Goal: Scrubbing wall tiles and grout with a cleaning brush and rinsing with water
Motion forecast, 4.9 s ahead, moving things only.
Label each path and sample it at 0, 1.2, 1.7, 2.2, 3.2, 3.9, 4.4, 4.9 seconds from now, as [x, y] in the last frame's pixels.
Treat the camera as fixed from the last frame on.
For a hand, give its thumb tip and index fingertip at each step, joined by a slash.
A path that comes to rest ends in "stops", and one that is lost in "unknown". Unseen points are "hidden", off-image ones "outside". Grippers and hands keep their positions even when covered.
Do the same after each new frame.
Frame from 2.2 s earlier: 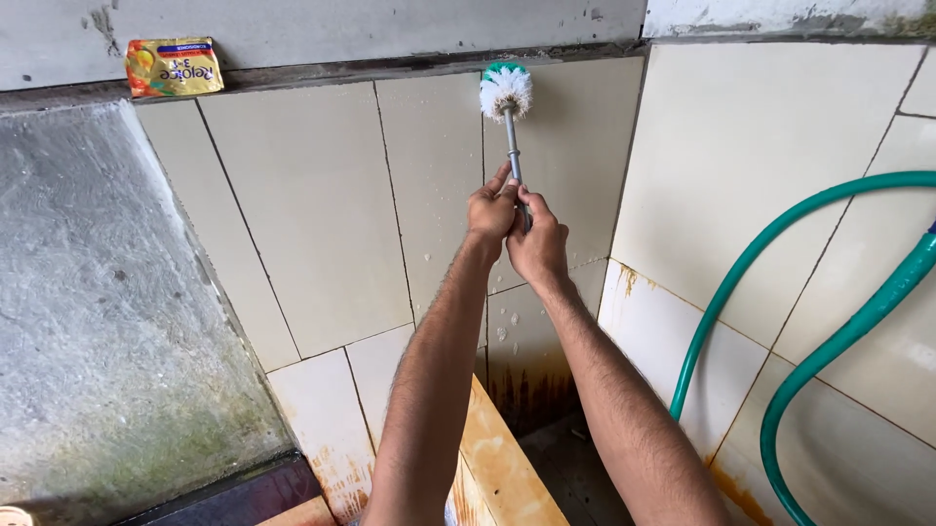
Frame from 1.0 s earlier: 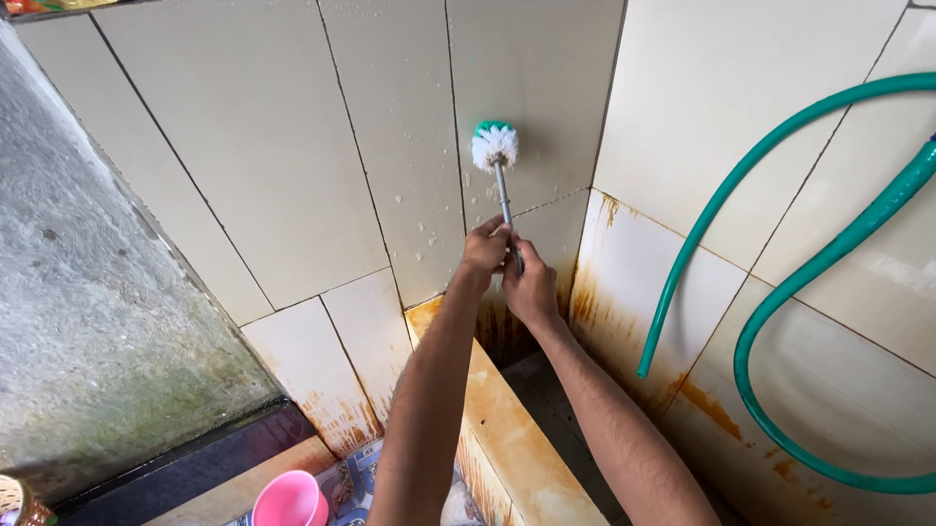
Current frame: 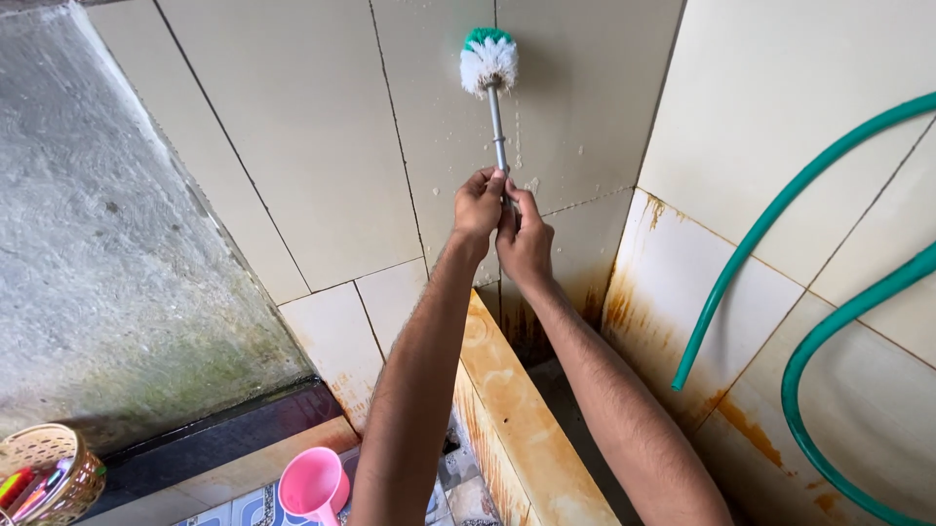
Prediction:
white and green toilet brush with gray handle: [494, 110] [487, 162] [481, 273] [460, 140] [477, 297] [469, 314] [458, 326] [469, 226]
left hand: [499, 173]/[506, 173] [492, 212]/[501, 216] [492, 301]/[497, 309] [469, 192]/[480, 200] [471, 352]/[473, 333] [467, 362]/[469, 345] [463, 371]/[462, 351] [474, 276]/[475, 250]
right hand: [507, 209]/[508, 185] [499, 254]/[497, 230] [498, 337]/[497, 320] [479, 251]/[477, 214] [473, 366]/[474, 360] [471, 378]/[470, 377] [467, 390]/[466, 385] [480, 300]/[477, 297]

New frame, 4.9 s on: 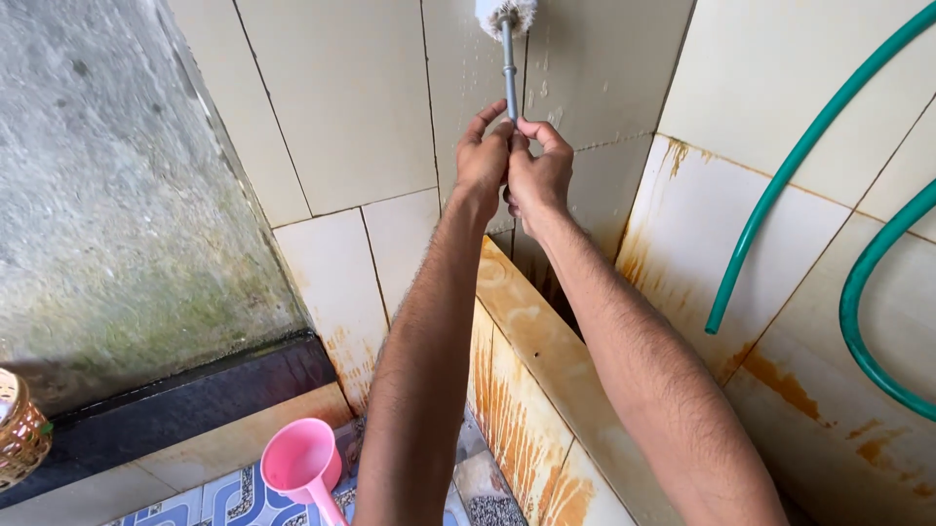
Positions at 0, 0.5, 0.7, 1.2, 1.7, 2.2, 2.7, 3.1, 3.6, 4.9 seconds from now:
white and green toilet brush with gray handle: [507, 50] [476, 9] [499, 67] [464, 211] [477, 209] [440, 268] [421, 250] [423, 262] [413, 232] [374, 215]
left hand: [506, 121]/[506, 102] [484, 86]/[481, 74] [503, 137]/[502, 129] [453, 269]/[459, 257] [475, 265]/[472, 250] [437, 334]/[437, 319] [425, 322]/[424, 303] [427, 335]/[428, 317] [414, 319]/[421, 296] [412, 301]/[412, 275]
right hand: [516, 130]/[512, 129] [491, 104]/[487, 99] [507, 153]/[505, 149] [459, 284]/[463, 274] [476, 266]/[472, 268] [441, 334]/[439, 329] [435, 330]/[436, 308] [436, 343]/[437, 320] [428, 325]/[429, 309] [415, 303]/[413, 288]

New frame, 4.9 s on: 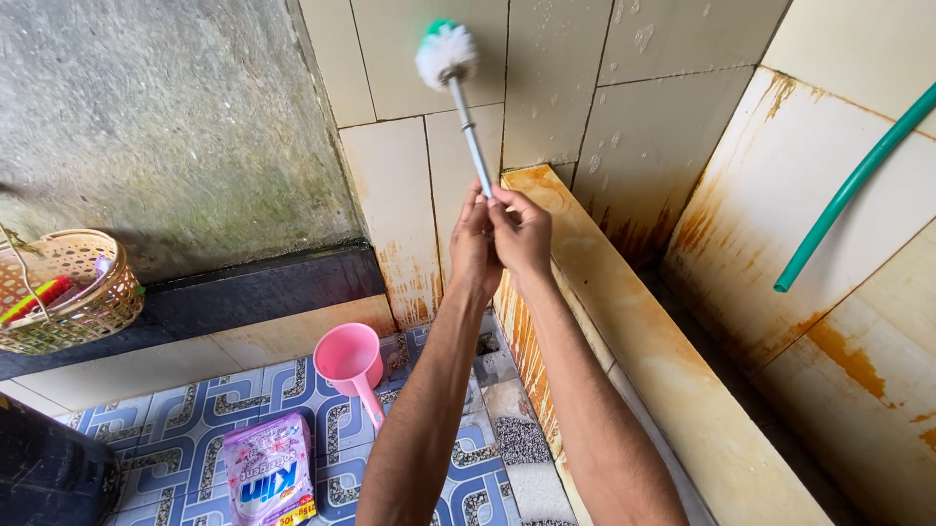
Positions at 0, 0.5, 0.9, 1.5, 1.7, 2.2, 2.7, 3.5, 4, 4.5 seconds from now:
white and green toilet brush with gray handle: [461, 104] [506, 104] [595, 32] outside outside outside outside outside outside outside
left hand: [488, 202]/[489, 177] [500, 180]/[504, 166] [577, 118]/[584, 112] outside outside outside outside outside outside outside
right hand: [493, 203]/[491, 187] [509, 196]/[506, 186] [587, 130]/[583, 121] outside outside outside outside outside outside outside

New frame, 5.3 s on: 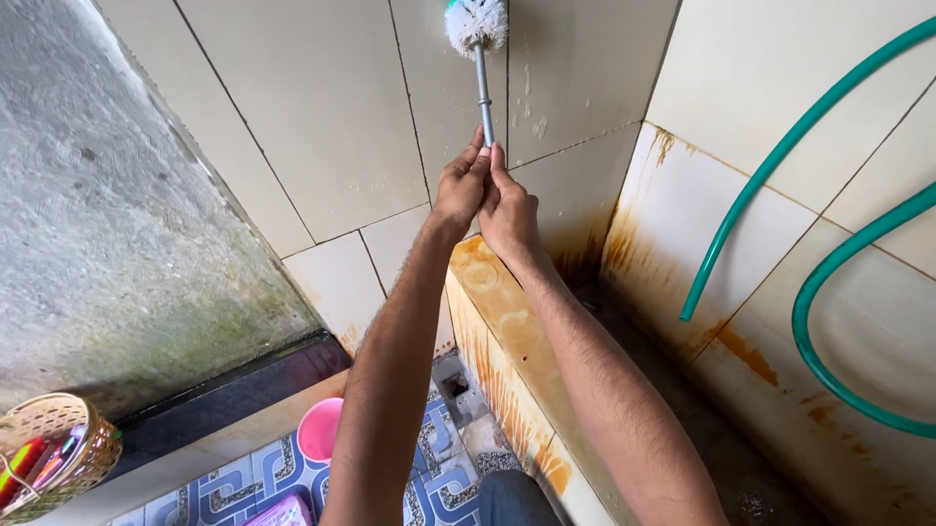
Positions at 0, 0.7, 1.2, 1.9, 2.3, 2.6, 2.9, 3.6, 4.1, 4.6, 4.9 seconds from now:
white and green toilet brush with gray handle: [481, 76] [420, 86] [432, 219] [455, 315] [503, 282] [503, 300] [493, 311] [448, 36] [474, 50] outside [446, 54]
left hand: [486, 151]/[486, 130] [433, 167]/[433, 143] [432, 278]/[430, 257] [447, 348]/[450, 345] [494, 311]/[493, 309] [502, 321]/[500, 319] [498, 334]/[493, 330] [469, 118]/[467, 100] [480, 129]/[477, 114] [479, 63]/[480, 54] [460, 128]/[463, 113]
right hand: [482, 187]/[500, 139] [438, 202]/[445, 154] [425, 305]/[440, 276] [443, 366]/[447, 352] [492, 327]/[484, 327] [501, 339]/[494, 329] [500, 352]/[495, 336] [478, 159]/[478, 106] [477, 159]/[484, 125] [477, 96]/[482, 63] [460, 169]/[469, 119]

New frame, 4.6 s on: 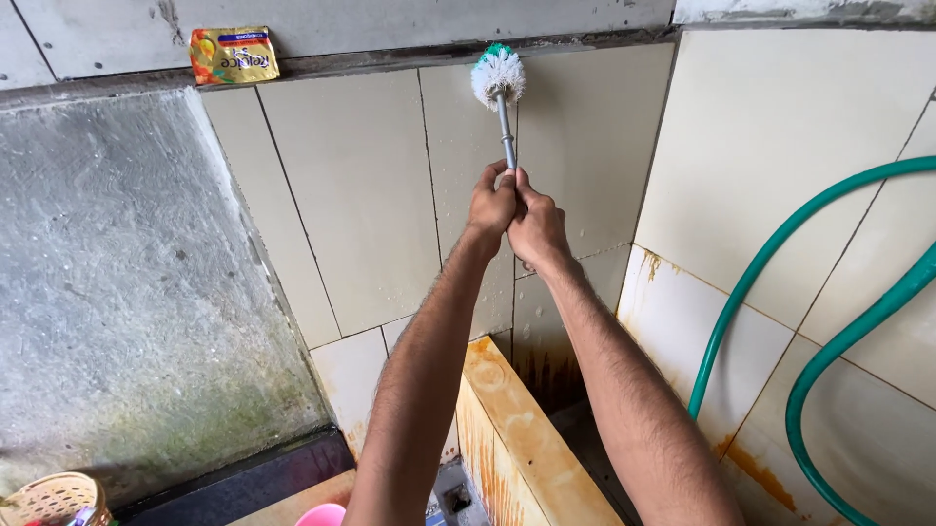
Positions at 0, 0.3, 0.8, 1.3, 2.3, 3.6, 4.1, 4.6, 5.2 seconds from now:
white and green toilet brush with gray handle: [505, 118] [484, 165] [479, 112] [530, 117] [457, 113] [480, 171] [365, 180] [362, 167] [328, 143]
left hand: [509, 172]/[510, 163] [492, 220]/[494, 207] [489, 173]/[493, 162] [533, 165]/[535, 163] [474, 165]/[480, 163] [490, 218]/[502, 220] [390, 228]/[409, 231] [384, 213]/[396, 220] [353, 193]/[370, 208]
right hand: [509, 200]/[513, 173] [491, 253]/[500, 214] [487, 204]/[499, 165] [531, 188]/[535, 177] [479, 207]/[483, 167] [492, 255]/[501, 215] [403, 274]/[404, 228] [390, 271]/[391, 218] [366, 252]/[372, 199]

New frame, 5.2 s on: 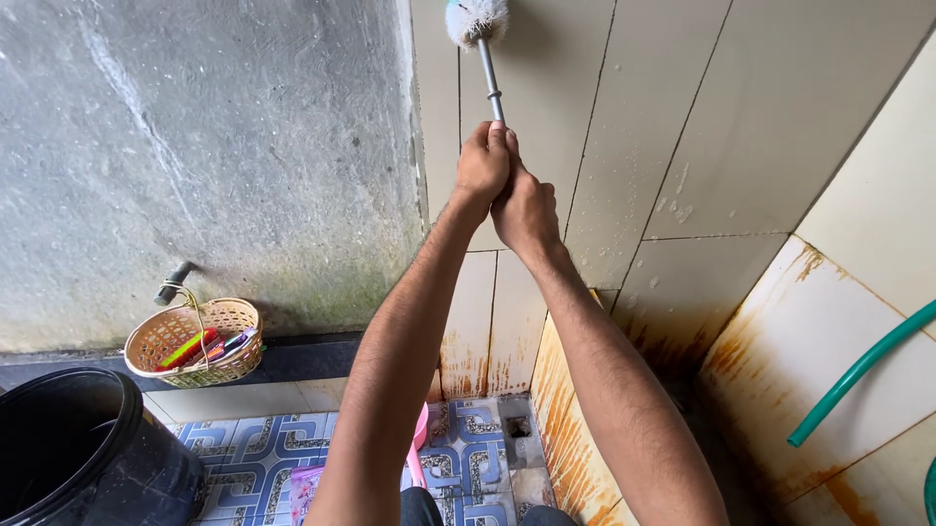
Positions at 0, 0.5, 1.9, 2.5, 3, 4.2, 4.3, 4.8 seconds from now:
white and green toilet brush with gray handle: [488, 67] [537, 88] [669, 142] [724, 147] [782, 118] [770, 129] [769, 133] [825, 50]
left hand: [499, 122]/[509, 140] [540, 141]/[544, 156] [664, 184]/[656, 200] [724, 188]/[715, 204] [768, 162]/[768, 164] [752, 193]/[744, 167] [753, 193]/[744, 167] [799, 118]/[793, 90]
right hand: [501, 181]/[518, 130] [536, 198]/[551, 151] [667, 236]/[680, 192] [735, 229]/[743, 194] [778, 205]/[792, 171] [763, 218]/[780, 183] [763, 221]/[785, 184] [800, 139]/[807, 119]

